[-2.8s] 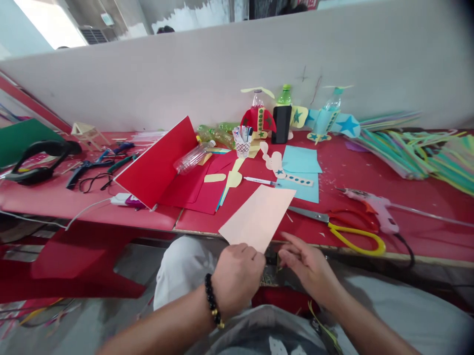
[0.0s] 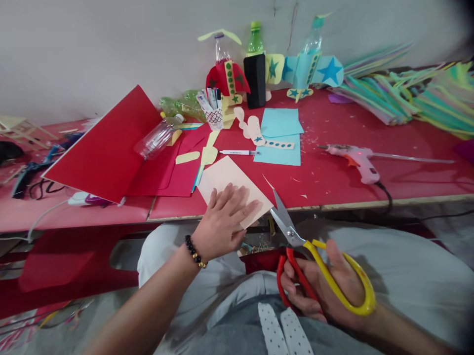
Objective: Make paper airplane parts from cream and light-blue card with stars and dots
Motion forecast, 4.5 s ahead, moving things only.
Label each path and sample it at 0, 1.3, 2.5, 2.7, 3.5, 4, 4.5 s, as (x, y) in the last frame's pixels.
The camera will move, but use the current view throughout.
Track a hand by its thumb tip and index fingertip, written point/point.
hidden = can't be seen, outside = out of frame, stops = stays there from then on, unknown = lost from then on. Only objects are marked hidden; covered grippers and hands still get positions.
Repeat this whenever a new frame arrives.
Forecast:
red and yellow scissors: (307, 253) (326, 251) (319, 261) (316, 256) (293, 243) (286, 241) (286, 240)
left hand: (244, 229)/(259, 203) (245, 234)/(253, 210) (232, 208)/(235, 207) (235, 214)/(238, 210) (232, 223)/(251, 214) (232, 225)/(251, 217) (234, 227)/(253, 220)
right hand: (327, 239)/(295, 277) (357, 241)/(323, 286) (337, 244)/(309, 294) (329, 239)/(305, 287) (307, 230)/(282, 271) (306, 230)/(272, 266) (307, 229)/(273, 262)

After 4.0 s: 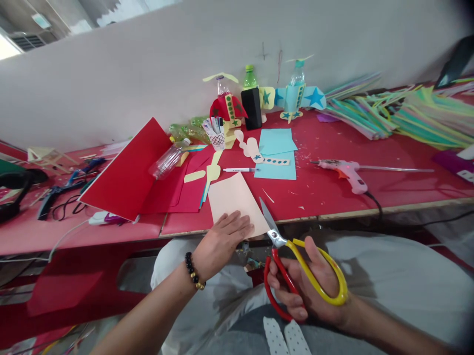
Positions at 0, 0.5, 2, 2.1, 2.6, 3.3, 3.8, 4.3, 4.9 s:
red and yellow scissors: (286, 248) (285, 247) (284, 239) (283, 238) (284, 246) (286, 238) (282, 226) (289, 224) (284, 240)
cream card sheet: (237, 207) (238, 210) (245, 217) (244, 216) (250, 224) (248, 225) (247, 225) (247, 229) (250, 230)
left hand: (238, 237)/(255, 228) (240, 239)/(257, 231) (246, 236)/(252, 211) (250, 215)/(247, 192) (259, 217)/(254, 193) unknown
right hand: (304, 239)/(276, 273) (305, 238)/(276, 269) (304, 231)/(277, 259) (304, 232)/(276, 259) (302, 240)/(272, 265) (301, 228)/(271, 244) (299, 219)/(271, 238) (307, 216)/(277, 236) (263, 252)/(275, 245)

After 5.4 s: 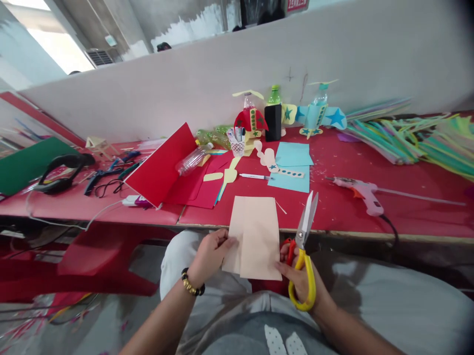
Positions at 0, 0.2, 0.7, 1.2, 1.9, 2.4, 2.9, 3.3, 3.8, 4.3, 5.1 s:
red and yellow scissors: (300, 251) (302, 251) (299, 249) (294, 251) (296, 249) (329, 213) (308, 202) stops
cream card sheet: (257, 237) (265, 238) (262, 234) (254, 235) (226, 225) (192, 181) (261, 189) (282, 207) (285, 220) (283, 211) (286, 215)
large creased cream card piece: hidden (238, 235) (237, 231) (234, 231) (230, 231) (190, 187) (193, 183) stops
left hand: (237, 238)/(233, 247) (241, 239)/(232, 249) (238, 240)/(228, 249) (246, 243)/(239, 240) (214, 215)/(210, 218) (184, 185)/(176, 186) (246, 179)/(239, 181) (270, 200)/(267, 205) (257, 189)/(268, 203) (270, 212)/(263, 211) (272, 211)/(267, 215)
right hand: (274, 264)/(283, 253) (278, 261)/(287, 253) (276, 256)/(281, 250) (269, 257)/(277, 249) (274, 252)/(280, 247) (330, 222)/(330, 212) (297, 184)/(286, 195) (287, 204)/(283, 198) (300, 201)/(287, 198) (305, 201)/(294, 188) (290, 206)/(290, 200)

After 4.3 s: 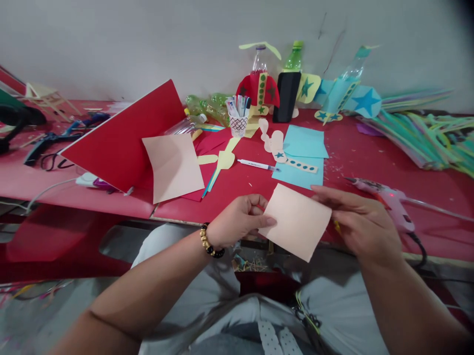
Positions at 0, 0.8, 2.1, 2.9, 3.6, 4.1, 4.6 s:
cream card sheet: (296, 221) (298, 225) (286, 264) (263, 234) (289, 274) (276, 262) (290, 203)
left hand: (280, 221)/(268, 216) (282, 220)/(271, 222) (297, 245)/(280, 232) (272, 207)/(251, 209) (291, 237)/(279, 239) (277, 221)/(264, 227) (276, 215)/(278, 210)
right hand: (327, 210)/(314, 191) (305, 214)/(303, 204) (282, 230)/(285, 245) (303, 228)/(307, 235) (281, 239)/(292, 251) (288, 239)/(299, 253) (323, 210)/(325, 223)

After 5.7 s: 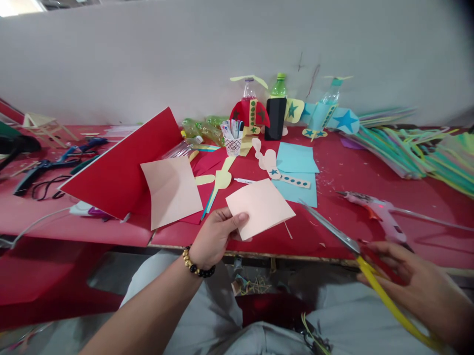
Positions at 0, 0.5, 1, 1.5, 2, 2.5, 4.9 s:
red and yellow scissors: (364, 256) (357, 276) (344, 309) (345, 300) (339, 296) (340, 298) hidden
cream card sheet: (260, 208) (259, 207) (266, 213) (274, 218) (274, 218) (278, 228) (244, 210)
left hand: (248, 215)/(250, 220) (246, 218)/(244, 226) (252, 225)/(252, 229) (260, 231)/(261, 235) (260, 230)/(260, 238) (263, 238)/(266, 241) (235, 206)/(227, 213)

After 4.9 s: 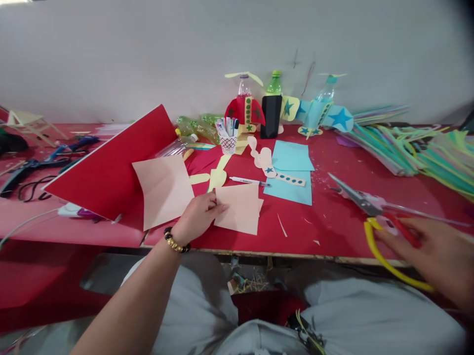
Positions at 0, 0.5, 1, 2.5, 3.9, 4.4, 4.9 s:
red and yellow scissors: hidden (348, 161) (326, 157) stops
cream card sheet: (238, 208) (247, 218) (248, 217) (310, 230) (289, 259) (291, 257) (291, 271)
small cream card piece: (260, 205) (269, 215) (264, 230) (259, 214) (231, 204) stops
left hand: (229, 205)/(221, 211) (235, 207)/(222, 220) (238, 209)/(229, 209) (257, 245)/(263, 223) (292, 227)/(275, 248) (293, 228)/(291, 247) (291, 234)/(294, 238)

